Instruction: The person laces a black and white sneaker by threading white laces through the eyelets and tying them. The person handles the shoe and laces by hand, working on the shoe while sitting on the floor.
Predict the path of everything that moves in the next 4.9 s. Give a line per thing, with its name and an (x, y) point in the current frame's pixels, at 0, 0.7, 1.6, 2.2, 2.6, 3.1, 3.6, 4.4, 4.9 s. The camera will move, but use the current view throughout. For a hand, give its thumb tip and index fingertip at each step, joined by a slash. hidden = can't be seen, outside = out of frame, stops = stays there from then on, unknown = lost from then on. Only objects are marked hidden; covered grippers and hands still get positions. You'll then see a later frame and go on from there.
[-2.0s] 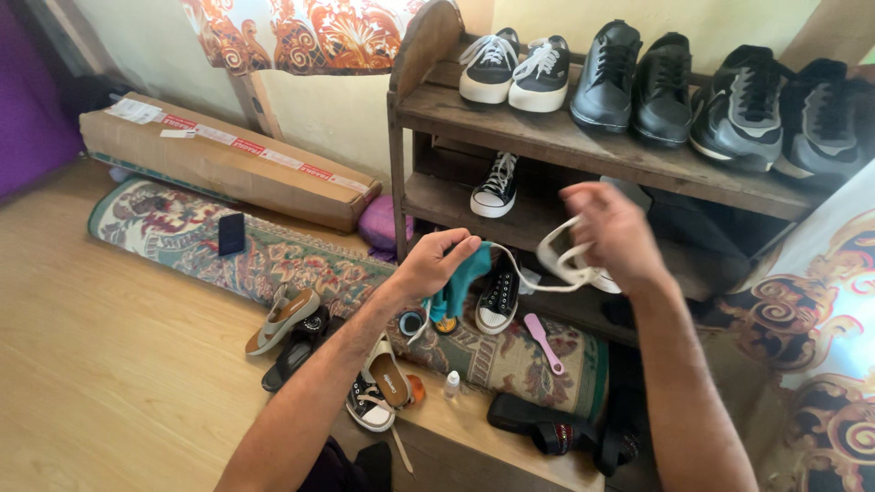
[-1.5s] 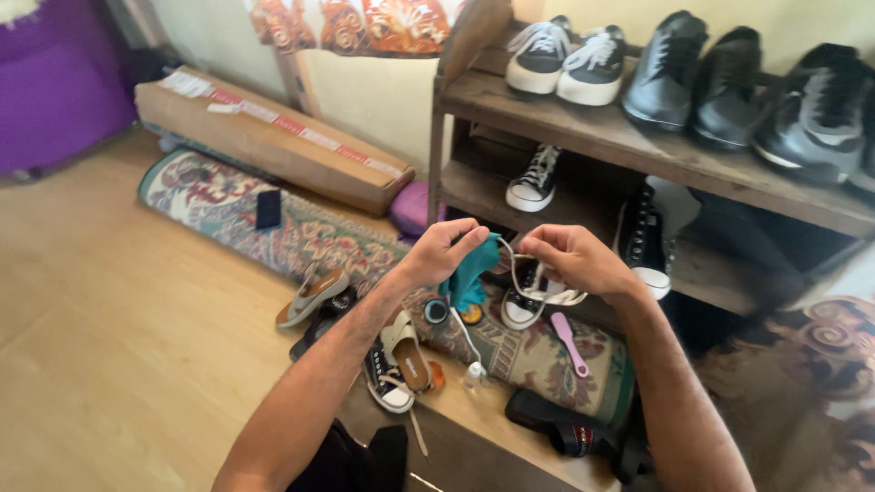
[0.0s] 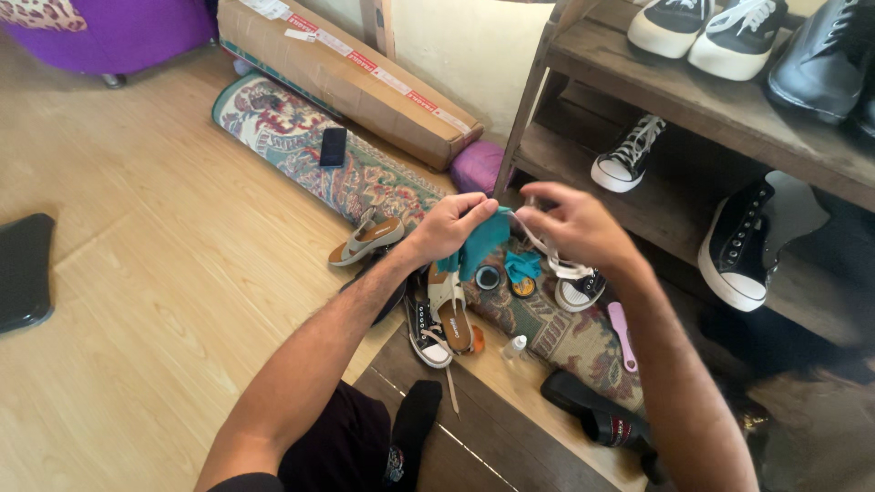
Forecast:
white shoelace: (550, 254) (583, 203) (607, 229) (655, 278) (730, 294) (848, 320) (863, 406) outside (864, 332)
teal cloth: (481, 242) (467, 268) (453, 298) stops
left hand: (494, 205)/(490, 225) (481, 234)/(470, 244) (527, 248)/(527, 220) (654, 248)/(645, 245) (709, 263)/(702, 255) (791, 306)/(779, 297) (863, 386)/outside (778, 297)/(765, 307) (860, 317)/(856, 296)
right hand: (525, 217)/(524, 196) (646, 144)/(634, 165) (647, 155)/(627, 176) (702, 263)/(691, 241) (784, 317)/(777, 293) outside outside outside outside

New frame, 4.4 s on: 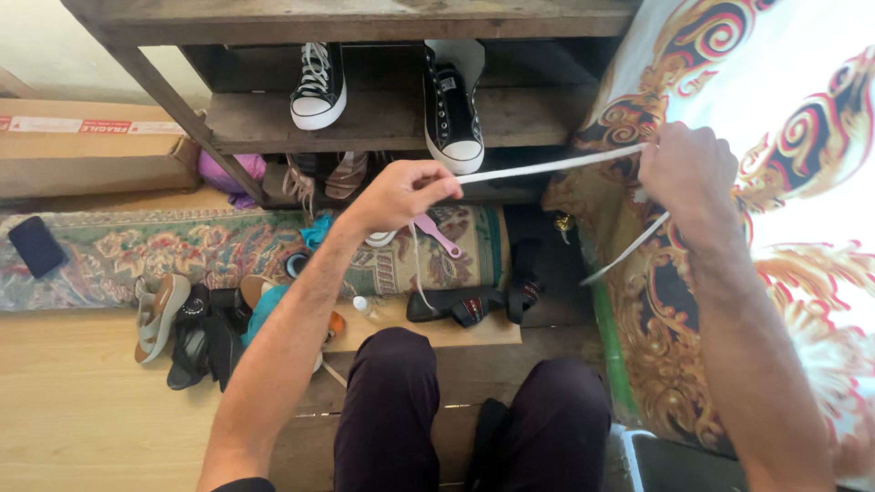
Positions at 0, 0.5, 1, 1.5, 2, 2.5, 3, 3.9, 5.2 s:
white shoelace: (547, 167) (537, 162) (517, 143) (532, 149) (539, 136) (525, 140) (480, 200) (469, 209) (447, 201)
black and white high-top sneaker: (453, 109) (453, 109) (453, 109) (453, 109) (453, 109) (453, 109) (453, 109) (452, 127) (442, 126)
left hand: (452, 186)/(453, 197) (522, 157)/(516, 135) (478, 141)/(472, 144) (501, 121)/(505, 103) (511, 141)/(508, 155) (490, 162)/(485, 177) (462, 143)/(463, 138) (465, 149)/(463, 145) (439, 148)/(421, 130)
right hand: (647, 145)/(660, 147) (557, 152)/(553, 157) (562, 140)/(564, 154) (571, 102)/(564, 117) (603, 115)/(632, 141) (683, 29)/(662, 51) (516, 125)/(512, 122) (478, 146)/(480, 145) (450, 133)/(450, 127)

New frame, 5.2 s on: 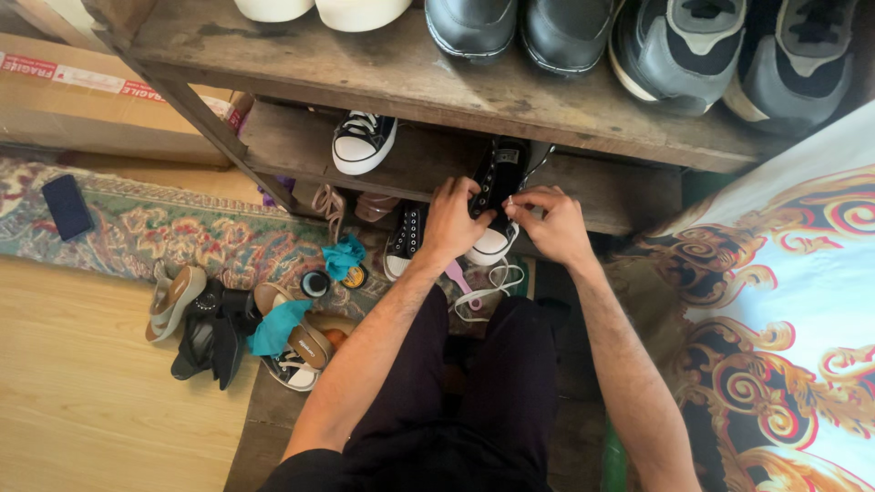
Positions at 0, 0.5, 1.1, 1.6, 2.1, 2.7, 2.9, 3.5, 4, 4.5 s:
white shoelace: (489, 284) (492, 280) (493, 286) (494, 287) (486, 286) (473, 288) (427, 192) (425, 201) (424, 225) (480, 291)
black and white high-top sneaker: (500, 195) (500, 189) (502, 193) (501, 190) (488, 190) (474, 194) (469, 197) (462, 200) stops
left hand: (492, 214)/(476, 192) (486, 209)/(476, 196) (478, 206)/(476, 195) (475, 205)/(477, 197) (461, 203)/(458, 198) (400, 186)/(403, 186) (367, 182)/(371, 183) (337, 179)/(347, 181) (378, 209)/(376, 203) (474, 207)/(467, 201)
right hand: (508, 211)/(509, 201) (498, 195)/(494, 189) (499, 204)/(497, 204) (492, 206)/(492, 206) (483, 204)/(494, 201) (482, 203)/(493, 205) (482, 203)/(491, 189) (477, 207)/(478, 198) (478, 207)/(478, 198) (485, 209)/(481, 199)

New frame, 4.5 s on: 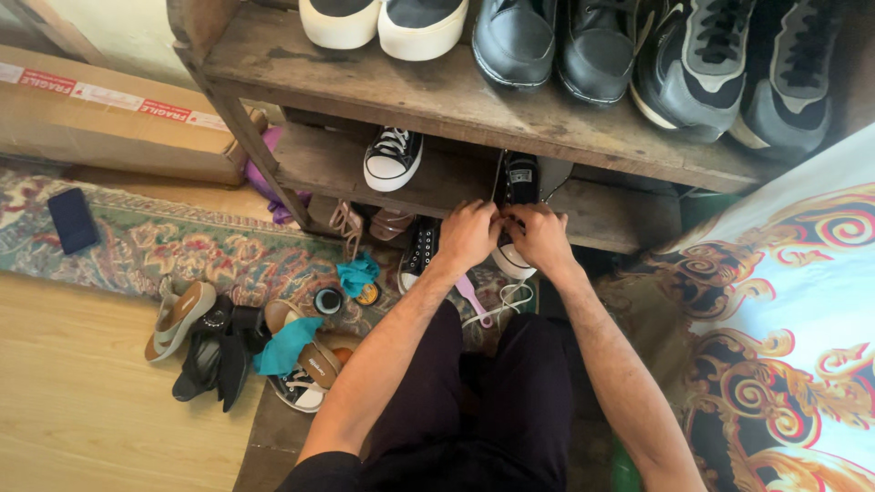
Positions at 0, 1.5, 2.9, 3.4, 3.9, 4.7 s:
white shoelace: (503, 301) (494, 245) (512, 298) (512, 293) (508, 292) (523, 293)
left hand: (500, 222)/(493, 217) (478, 260)/(472, 272) (504, 221)/(497, 224) (509, 222)/(501, 223) (510, 232)/(520, 214) (561, 209)/(552, 208)
right hand: (510, 224)/(506, 215) (511, 221)/(507, 214) (556, 237)/(557, 231) (528, 232)/(525, 220) (542, 226)/(538, 224) (565, 223)/(573, 222)

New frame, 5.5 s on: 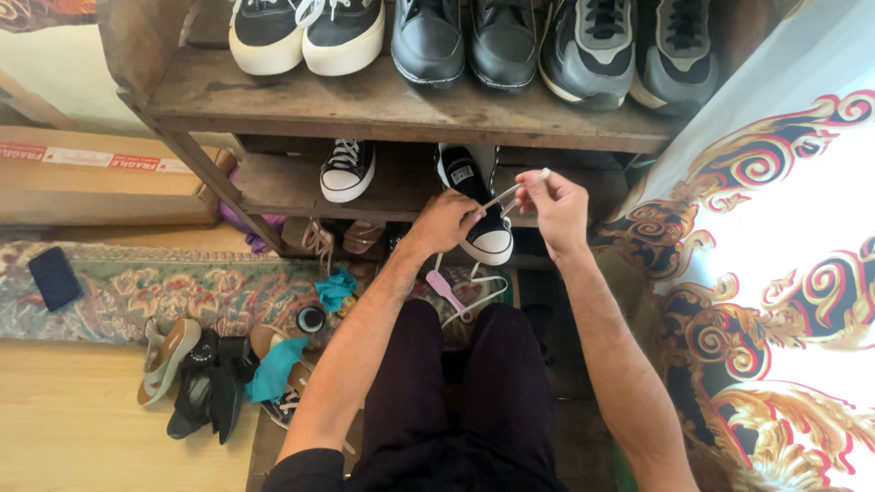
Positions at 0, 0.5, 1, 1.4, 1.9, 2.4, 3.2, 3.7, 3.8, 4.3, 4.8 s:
white shoelace: (499, 198) (528, 190) (498, 194) (514, 200) (509, 207) (482, 274) (475, 280) (474, 285) (475, 284) (473, 286) (456, 230)
left hand: (479, 216)/(483, 210) (513, 190)/(515, 187) (483, 215)/(484, 198) (493, 234)/(499, 219) (503, 236)/(497, 224) (484, 208)/(485, 225) (476, 205)/(481, 203) (463, 238)/(461, 222) (463, 238)/(460, 222) (466, 244)/(453, 226) (432, 228)/(430, 227)
right hand: (529, 176)/(519, 182) (489, 223)/(489, 217) (517, 180)/(513, 182) (540, 175)/(531, 181) (535, 177)/(524, 183) (499, 222)/(488, 208) (491, 213)/(486, 204) (480, 229)/(477, 225) (479, 231)/(473, 228) (478, 233)/(472, 230) (488, 221)/(475, 216)

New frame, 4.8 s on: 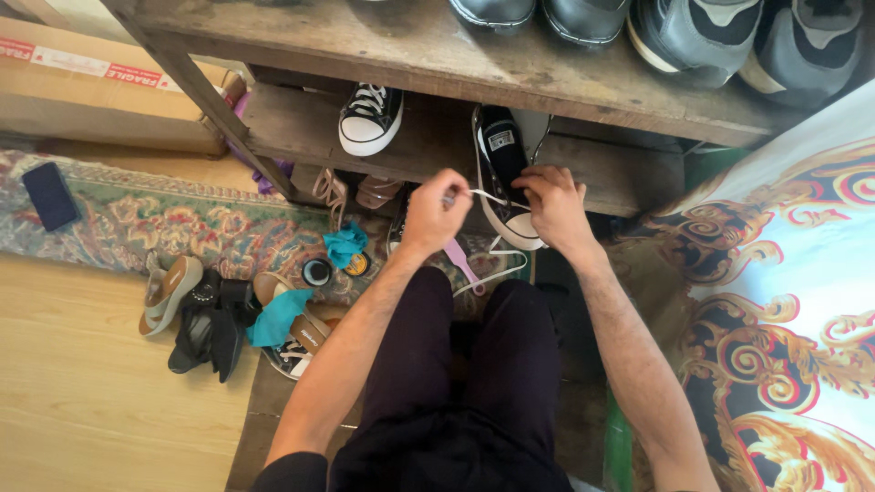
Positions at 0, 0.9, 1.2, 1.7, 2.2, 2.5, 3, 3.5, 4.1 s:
white shoelace: (492, 200) (414, 232) (396, 210) (346, 202) (361, 231) (445, 244) (501, 262) (507, 264) (516, 268)
black and white high-top sneaker: (507, 175) (491, 179) (491, 179) (491, 179) (491, 179) (491, 179) (509, 184) (514, 187) (520, 188)
left hand: (466, 195)/(464, 193) (372, 184)/(372, 187) (399, 214)/(401, 225) (285, 207)/(306, 226) (314, 219)/(307, 220) (399, 234)/(392, 229) (498, 212)/(488, 201) (500, 215)/(493, 212) (501, 212)/(495, 211)
right hand: (529, 194)/(516, 186) (432, 202)/(426, 193) (401, 211)/(385, 197) (386, 208)/(390, 202) (391, 236)/(391, 203) (472, 201)/(475, 191) (549, 208)/(554, 197) (551, 210)/(549, 195) (556, 218)/(550, 209)

